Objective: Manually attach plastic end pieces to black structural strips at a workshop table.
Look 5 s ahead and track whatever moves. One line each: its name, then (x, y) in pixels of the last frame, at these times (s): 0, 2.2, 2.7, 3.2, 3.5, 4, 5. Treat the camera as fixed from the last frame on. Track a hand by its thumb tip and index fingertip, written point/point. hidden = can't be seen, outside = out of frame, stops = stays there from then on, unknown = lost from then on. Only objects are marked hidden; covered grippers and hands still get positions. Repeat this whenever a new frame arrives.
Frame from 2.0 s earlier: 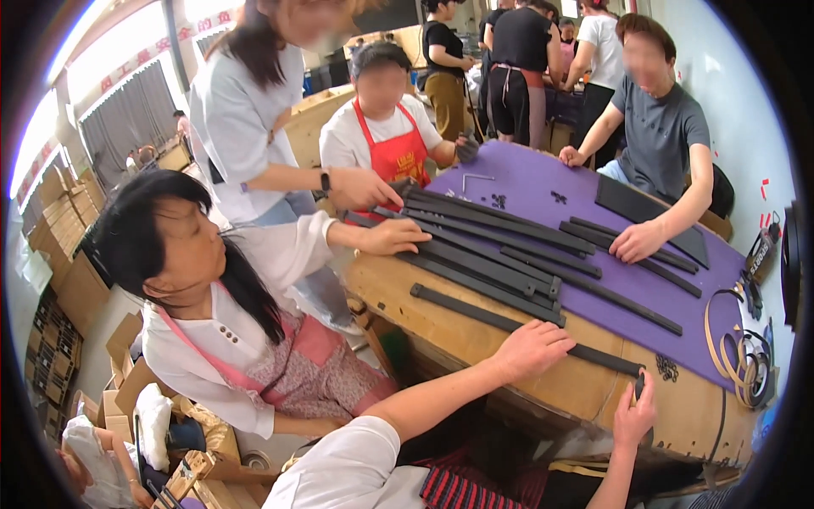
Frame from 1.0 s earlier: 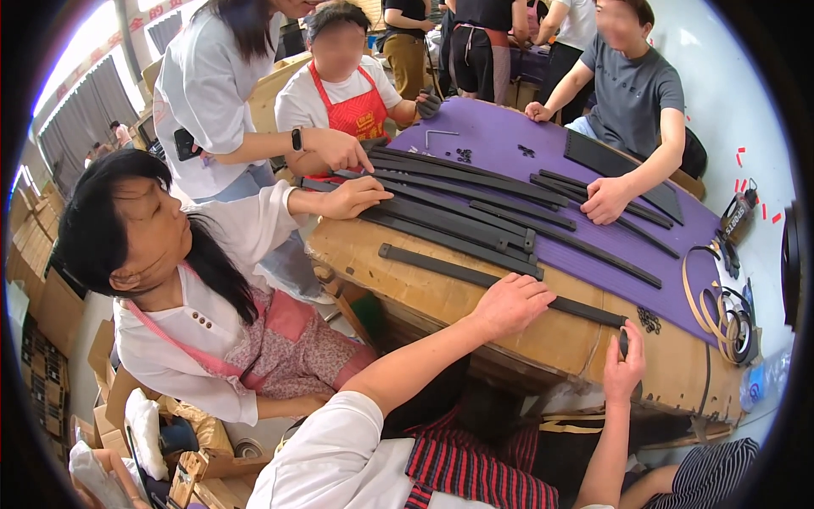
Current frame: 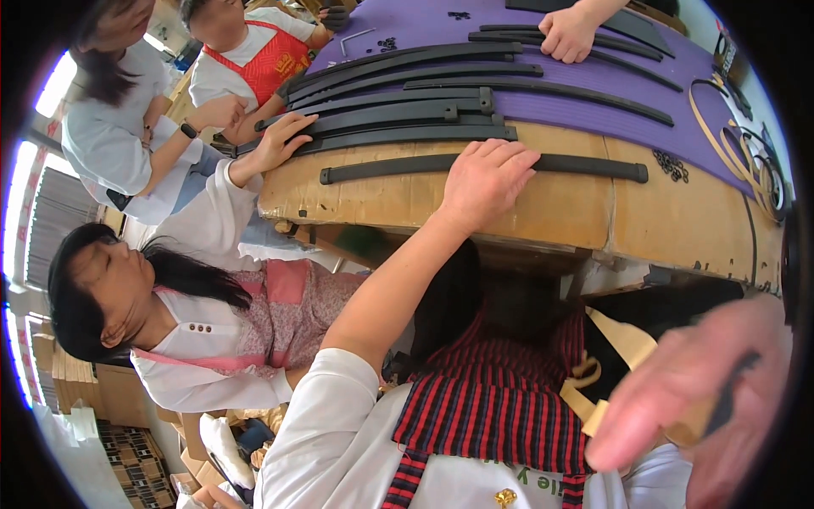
black foam tape with yellow backing: (712, 407) hidden hidden (645, 298) (695, 218) (667, 187) (656, 180)

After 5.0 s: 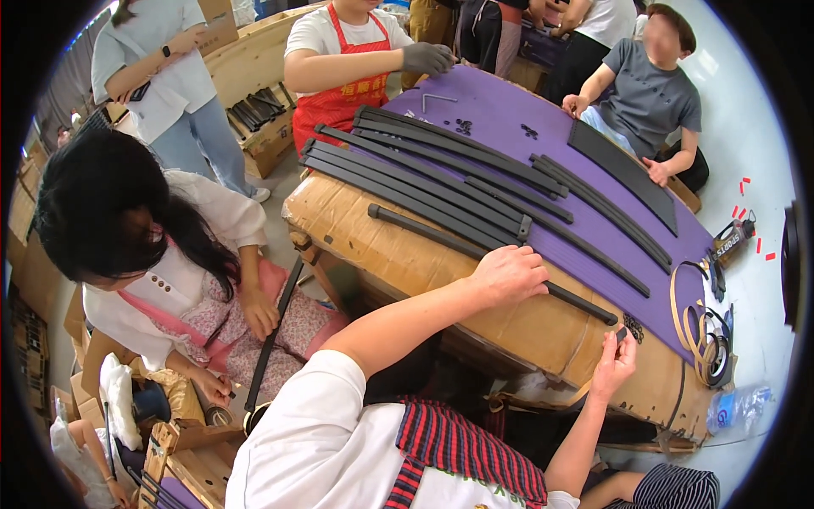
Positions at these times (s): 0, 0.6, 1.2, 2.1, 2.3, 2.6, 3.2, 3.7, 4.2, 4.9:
long black strip with end caps: (496, 261) (493, 263) (500, 283) (486, 274) (489, 275) (483, 274) (485, 259) (493, 282) stops
black foam tape with yellow backing: (621, 335) (619, 336) (631, 341) (613, 332) (613, 333) (611, 335) (621, 312) (623, 351) (612, 370) (601, 363)
left hand: (541, 292)/(537, 279) (540, 297)/(533, 283) (511, 301)/(533, 298) (517, 302)/(529, 291) (416, 250)/(412, 232) (370, 237)/(367, 221) (370, 205)/(370, 197) (374, 216)/(373, 207) (364, 219)/(364, 206) (373, 229)/(369, 216)
right hand: (615, 334)/(620, 325) (612, 337)/(618, 327) (622, 338)/(632, 328) (613, 332)/(618, 323) (613, 333)/(619, 324) (610, 336)/(615, 324) (609, 316)/(616, 306) (612, 347)/(624, 336) (607, 368)/(617, 359) (600, 370)/(609, 353)

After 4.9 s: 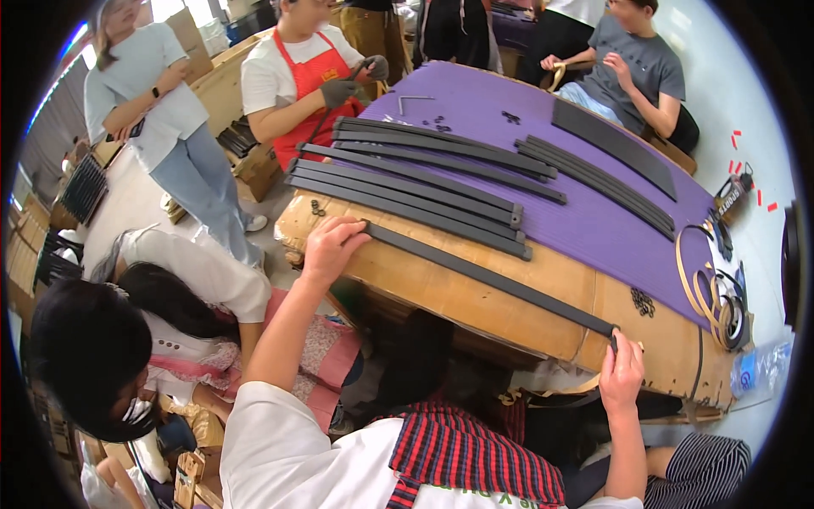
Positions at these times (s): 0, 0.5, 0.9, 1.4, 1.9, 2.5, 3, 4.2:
long black strip with end caps: (488, 276) (490, 276) (501, 280) (505, 260) (494, 303) (468, 255) (468, 258) (455, 250)
black foam tape with yellow backing: (613, 344) (609, 340) (608, 349) (655, 368) (601, 407) (659, 321) (631, 311) (618, 321)
left hand: (366, 239)/(360, 227) (365, 238)/(358, 224) (432, 258)/(433, 234) (481, 273)/(496, 249) (512, 352)/(533, 330) (477, 287)/(480, 264) (477, 279)/(479, 258) (469, 267)/(472, 246)
right hand: (614, 350)/(620, 332) (609, 344)/(615, 331) (606, 344)/(616, 330) (643, 363)/(656, 356) (577, 420)/(599, 399) (650, 316)/(653, 309) (623, 309)/(628, 302) (610, 317)/(616, 311)

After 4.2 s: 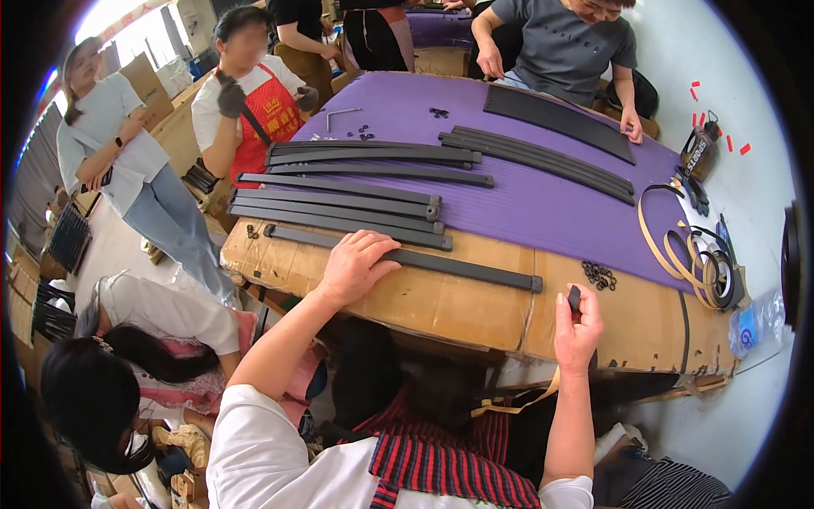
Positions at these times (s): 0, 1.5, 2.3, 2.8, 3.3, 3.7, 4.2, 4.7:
long black strip with end caps: (402, 256) (402, 256) (402, 256) (402, 256) (402, 256) (402, 256) (396, 241) (404, 235)
long black strip with end caps: (338, 224) (338, 224) (338, 224) (338, 224) (338, 224) (322, 221) (377, 163) (539, 177)
black foam tape with yellow backing: (574, 300) (635, 279) (464, 232) (471, 233) (449, 236) (422, 227) (572, 270) (662, 383)
left hand: (395, 266)/(394, 245) (385, 276)/(387, 257) (398, 279)/(400, 260) (400, 278)/(402, 257) (401, 276)/(404, 256) (400, 276)/(402, 257) (398, 260)/(402, 241) (407, 247)/(411, 234)
right hand: (563, 297)/(569, 289) (620, 269)/(630, 260) (461, 250)/(461, 230) (461, 256)/(464, 233) (449, 253)/(448, 230) (408, 253)/(424, 228) (532, 285)/(564, 270) (623, 388)/(653, 380)

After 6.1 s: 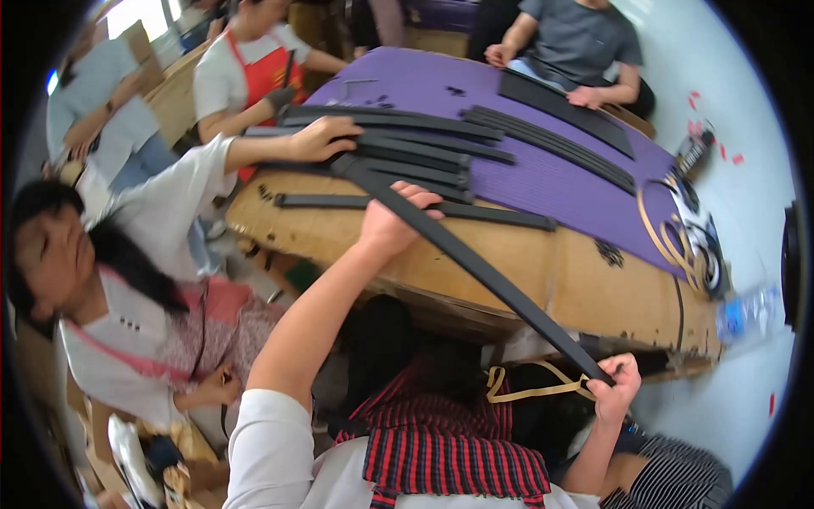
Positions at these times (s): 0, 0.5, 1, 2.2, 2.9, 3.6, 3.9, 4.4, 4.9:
long black strip with end caps: (473, 262) (471, 281) (496, 267) (476, 252) (461, 235) (472, 246) stops
black foam tape with yellow backing: (572, 386) (614, 369) (625, 343) (596, 289) (598, 282) (622, 284) (627, 269) (617, 261) (623, 265)
left hand: (439, 214)/(436, 201) (437, 213)/(432, 198) (470, 295)/(494, 279) (477, 266)/(481, 246) (489, 253)/(484, 235) (527, 270)/(528, 252) (524, 267)/(521, 251) (522, 268)/(522, 250) (522, 271)/(528, 252)
right hand: (588, 381)/(611, 369) (583, 381)/(609, 371) (596, 352)/(619, 340) (595, 295)/(600, 284) (596, 284)/(601, 271) (610, 284)/(616, 276) (618, 269)/(626, 262) stops

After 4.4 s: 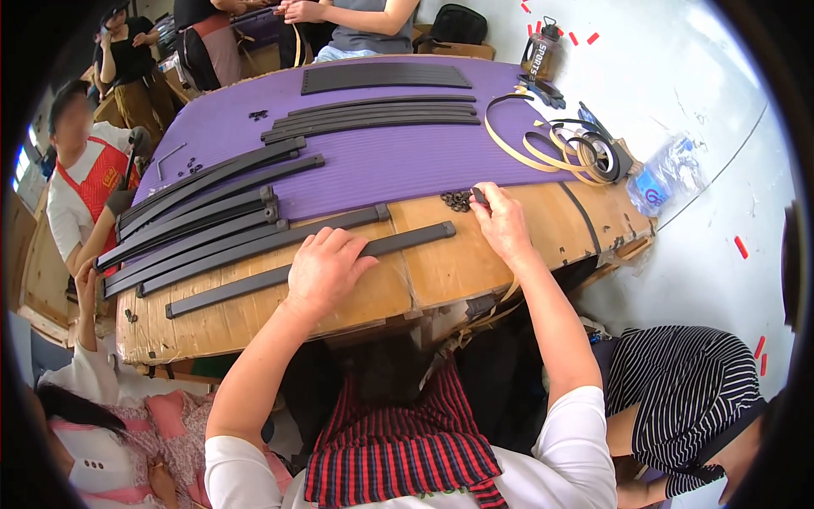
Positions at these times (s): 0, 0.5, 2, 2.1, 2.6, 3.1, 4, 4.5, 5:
black foam tape with yellow backing: (480, 197) (486, 199) (468, 228) (461, 232) (456, 232) (484, 222) (479, 224) (479, 226) (468, 233)
left hand: (371, 262)/(361, 245) (372, 265)/(368, 245) (434, 246)/(431, 236) (433, 245)/(432, 236) (434, 245)/(432, 241) (433, 234)/(433, 225) (437, 230)/(440, 218) (431, 245)/(433, 224) (429, 249)/(434, 229)
right hand: (477, 203)/(478, 191) (478, 204)/(482, 191) (464, 227)/(464, 218) (462, 232)/(457, 221) (465, 237)/(456, 226) (467, 230)/(470, 214) (465, 231)/(468, 218) (466, 232)/(469, 219) (461, 240)/(458, 225)

